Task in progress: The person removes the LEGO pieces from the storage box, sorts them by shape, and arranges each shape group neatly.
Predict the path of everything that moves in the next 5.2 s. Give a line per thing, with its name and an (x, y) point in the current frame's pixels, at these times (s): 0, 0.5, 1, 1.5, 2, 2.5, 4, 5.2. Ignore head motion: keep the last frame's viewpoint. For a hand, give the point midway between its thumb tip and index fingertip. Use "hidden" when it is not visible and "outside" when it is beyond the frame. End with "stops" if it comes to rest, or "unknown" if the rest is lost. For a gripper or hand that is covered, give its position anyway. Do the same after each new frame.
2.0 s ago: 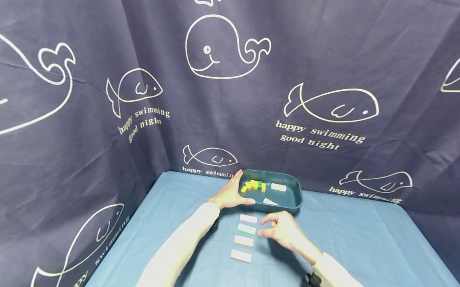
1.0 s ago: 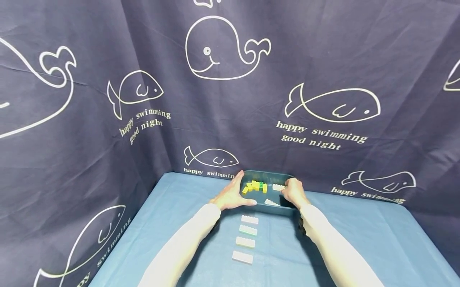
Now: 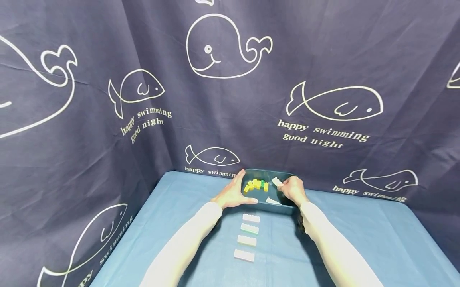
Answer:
long white LEGO brick: (277, 183) (276, 180) (272, 182) (269, 188) (260, 202) (249, 230) (240, 269) (241, 272)
right hand: (285, 189) (282, 186) (278, 187) (276, 194) (267, 210) (258, 240) (250, 280) (273, 215)

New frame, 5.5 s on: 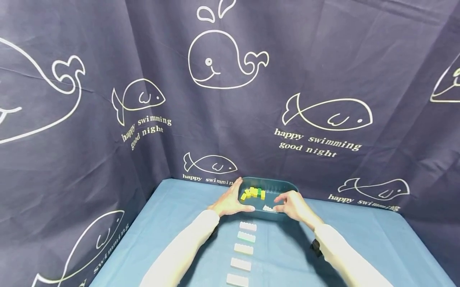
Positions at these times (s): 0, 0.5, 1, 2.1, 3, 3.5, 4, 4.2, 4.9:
long white LEGO brick: (269, 209) (270, 210) hidden (267, 199) (260, 213) (246, 248) (237, 272) (237, 279) outside

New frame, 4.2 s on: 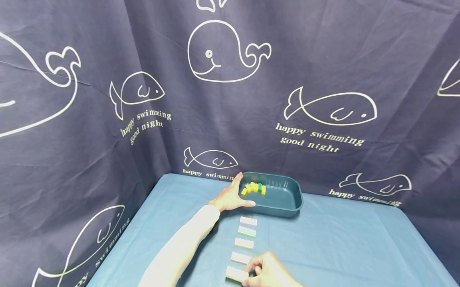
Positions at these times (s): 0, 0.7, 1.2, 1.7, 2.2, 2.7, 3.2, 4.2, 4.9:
long white LEGO brick: (237, 274) (235, 283) (234, 283) (234, 284) (233, 285) (233, 285) (233, 286) hidden hidden
right hand: (249, 283) (255, 286) outside outside outside outside (260, 240) (272, 195) (269, 195)

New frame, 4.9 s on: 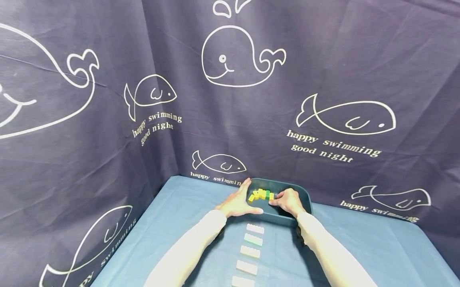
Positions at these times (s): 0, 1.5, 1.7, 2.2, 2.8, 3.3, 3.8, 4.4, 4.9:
small yellow LEGO brick: (272, 196) (274, 194) (275, 193) (276, 192) (280, 195) (281, 201) (281, 210) (281, 221) (281, 228)
right hand: (277, 203) (280, 199) (281, 198) (283, 198) (285, 201) (287, 207) (288, 216) (288, 227) (287, 234)

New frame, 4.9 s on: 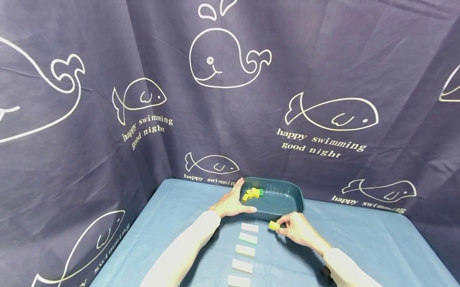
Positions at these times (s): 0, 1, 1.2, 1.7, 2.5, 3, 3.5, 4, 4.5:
right hand: (281, 231) (280, 236) (280, 235) (279, 233) (279, 220) (273, 200) (269, 196) stops

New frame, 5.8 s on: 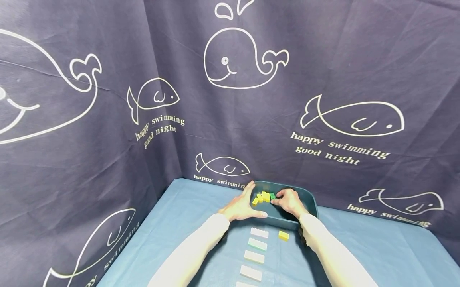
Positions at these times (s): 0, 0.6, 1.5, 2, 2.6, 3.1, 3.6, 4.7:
small green LEGO brick: (272, 195) (273, 197) (276, 194) (279, 194) (288, 201) (292, 212) (292, 222) (285, 242)
right hand: (279, 201) (281, 201) (282, 197) (285, 198) (293, 205) (297, 217) (297, 228) (290, 246)

